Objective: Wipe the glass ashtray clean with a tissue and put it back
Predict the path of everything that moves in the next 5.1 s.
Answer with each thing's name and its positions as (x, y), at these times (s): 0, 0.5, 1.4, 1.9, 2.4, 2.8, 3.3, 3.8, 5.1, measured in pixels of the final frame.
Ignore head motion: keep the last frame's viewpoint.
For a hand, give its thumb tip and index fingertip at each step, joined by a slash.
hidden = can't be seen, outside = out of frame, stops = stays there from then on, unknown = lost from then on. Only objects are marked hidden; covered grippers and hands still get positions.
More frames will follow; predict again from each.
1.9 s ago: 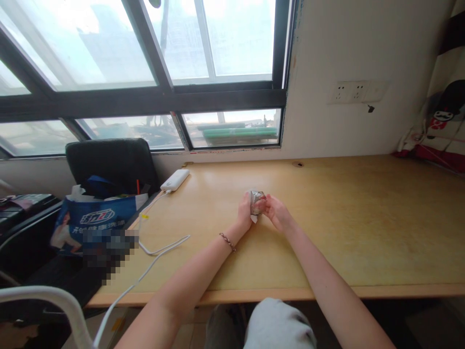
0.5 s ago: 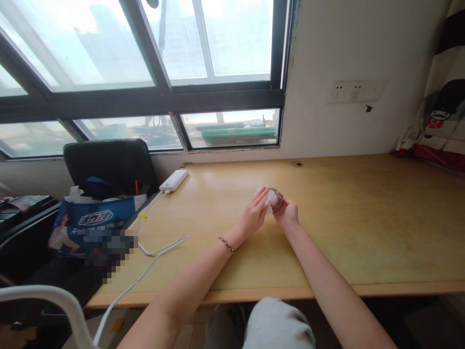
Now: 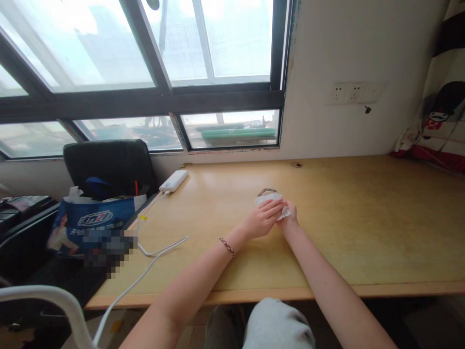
glass ashtray: (269, 199) (276, 195) (273, 196) (269, 207) (272, 208) (279, 199) (280, 202) (268, 213) (274, 198)
white tissue: (273, 203) (265, 196) (272, 216) (270, 205) (256, 214) (264, 219) (264, 220) (258, 202) (274, 220)
left hand: (277, 219)/(288, 211) (266, 203)/(269, 196) (273, 214)/(272, 218) (273, 210)/(273, 206) (263, 202)/(266, 203) (269, 207)/(268, 213) (268, 204)/(265, 215) (260, 197)/(255, 208) (274, 210)/(270, 220)
right hand: (279, 197)/(277, 197) (285, 194)/(283, 197) (277, 194)/(276, 199) (282, 195)/(276, 211) (289, 193)/(283, 206) (291, 196)/(288, 203) (287, 195)/(290, 208) (275, 194)/(279, 205) (287, 192)/(281, 199)

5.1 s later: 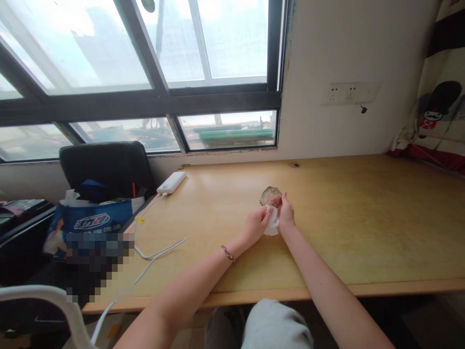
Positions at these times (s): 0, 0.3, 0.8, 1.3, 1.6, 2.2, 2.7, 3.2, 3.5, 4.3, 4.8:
glass ashtray: (271, 199) (272, 202) (265, 208) (270, 207) (263, 207) (263, 205) (265, 211) (266, 211) (266, 212) (273, 206) (268, 206)
white tissue: (271, 221) (271, 220) (255, 206) (259, 222) (255, 216) (256, 212) (252, 210) (254, 210) (255, 216) (265, 228) (268, 229)
left hand: (272, 211)/(268, 221) (273, 211)/(265, 222) (260, 198)/(259, 208) (265, 201)/(272, 210) (254, 194)/(268, 203) (252, 199)/(259, 200) (258, 197)/(257, 200) (255, 196)/(261, 203) (264, 202)/(266, 201) (269, 208)/(265, 218) (270, 213)/(268, 220)
right hand: (284, 192)/(279, 200) (281, 193)/(278, 205) (273, 199)/(276, 214) (281, 193)/(284, 208) (273, 195)/(272, 205) (277, 195)/(266, 199) (278, 193)/(265, 200) (280, 192)/(267, 200) (278, 194)/(266, 200) (287, 195)/(276, 195) (281, 196)/(273, 195)

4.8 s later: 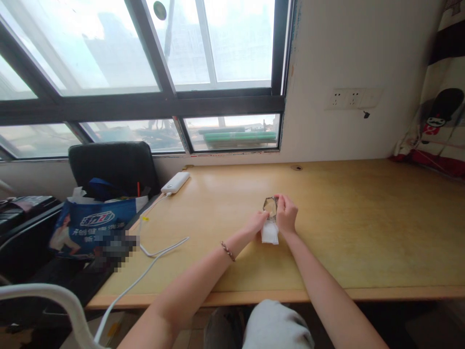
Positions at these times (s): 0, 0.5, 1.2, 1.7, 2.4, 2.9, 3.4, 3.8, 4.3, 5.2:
glass ashtray: (270, 207) (260, 203) (260, 204) (263, 200) (264, 201) (269, 197) (269, 198) (268, 199) (261, 203) (273, 200)
white tissue: (270, 231) (252, 198) (252, 205) (252, 211) (253, 211) (271, 206) stops
left hand: (272, 215)/(270, 221) (253, 200)/(254, 202) (255, 197)/(256, 201) (256, 197)/(258, 200) (255, 196)/(257, 196) (271, 212)/(274, 208) (267, 209)/(270, 207) stops
right hand: (283, 198)/(275, 197) (266, 200)/(267, 193) (265, 201)/(266, 199) (270, 198)/(272, 197) (271, 199)/(274, 201) (276, 198)/(275, 198) (275, 198)/(275, 198) (278, 195)/(274, 199) (270, 202)/(269, 203) (282, 198)/(279, 199)

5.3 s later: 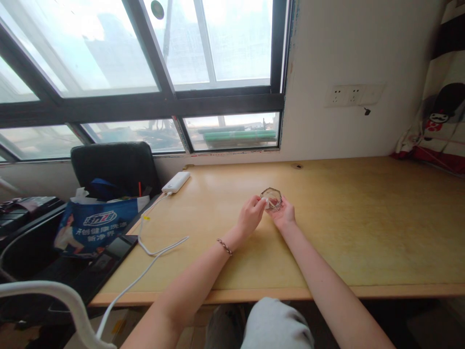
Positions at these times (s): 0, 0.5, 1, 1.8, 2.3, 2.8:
glass ashtray: (272, 199) (270, 200) (270, 202) (270, 195) (317, 179) (326, 181)
white tissue: (267, 203) (257, 218) (259, 220) (257, 215) (259, 214) (260, 212)
left hand: (266, 205)/(268, 204) (259, 197)/(262, 204) (263, 202)/(266, 204) (262, 200)/(265, 204) (263, 199)/(266, 207) (261, 196)/(265, 206)
right hand: (281, 197)/(278, 197) (279, 195)/(273, 197) (283, 193)/(273, 199) (269, 201)/(269, 199) (317, 183)/(319, 183) (327, 184)/(328, 184)

